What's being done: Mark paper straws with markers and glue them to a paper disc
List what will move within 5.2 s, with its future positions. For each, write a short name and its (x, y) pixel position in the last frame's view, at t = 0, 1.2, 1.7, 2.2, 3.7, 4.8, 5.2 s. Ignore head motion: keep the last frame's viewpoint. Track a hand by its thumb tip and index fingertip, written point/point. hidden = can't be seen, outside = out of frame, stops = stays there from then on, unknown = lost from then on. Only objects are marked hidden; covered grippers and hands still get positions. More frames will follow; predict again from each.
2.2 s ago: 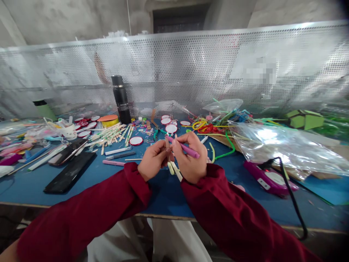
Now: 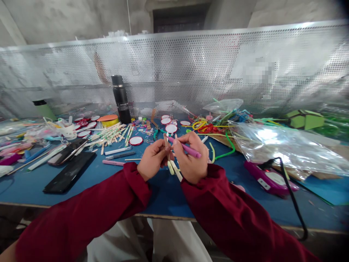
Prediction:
right hand: (177, 140)/(177, 145) (177, 140)/(178, 145) (177, 140)/(178, 145) (177, 140)/(178, 144) (175, 139)/(171, 139) (171, 144)/(171, 147) (171, 144)/(171, 147)

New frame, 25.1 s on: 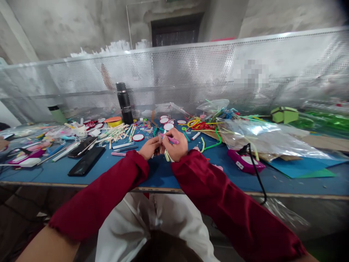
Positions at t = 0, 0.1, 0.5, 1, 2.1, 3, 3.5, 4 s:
purple marker: (171, 139) (172, 138) (172, 127) (170, 131) (174, 130) stops
left hand: (166, 140)/(163, 145) (167, 139)/(164, 143) (168, 126)/(165, 134) (165, 132)/(163, 138) stops
right hand: (165, 136)/(166, 140) (166, 135)/(167, 138) (167, 123)/(168, 126) (165, 129)/(166, 131) (168, 129)/(168, 131) stops

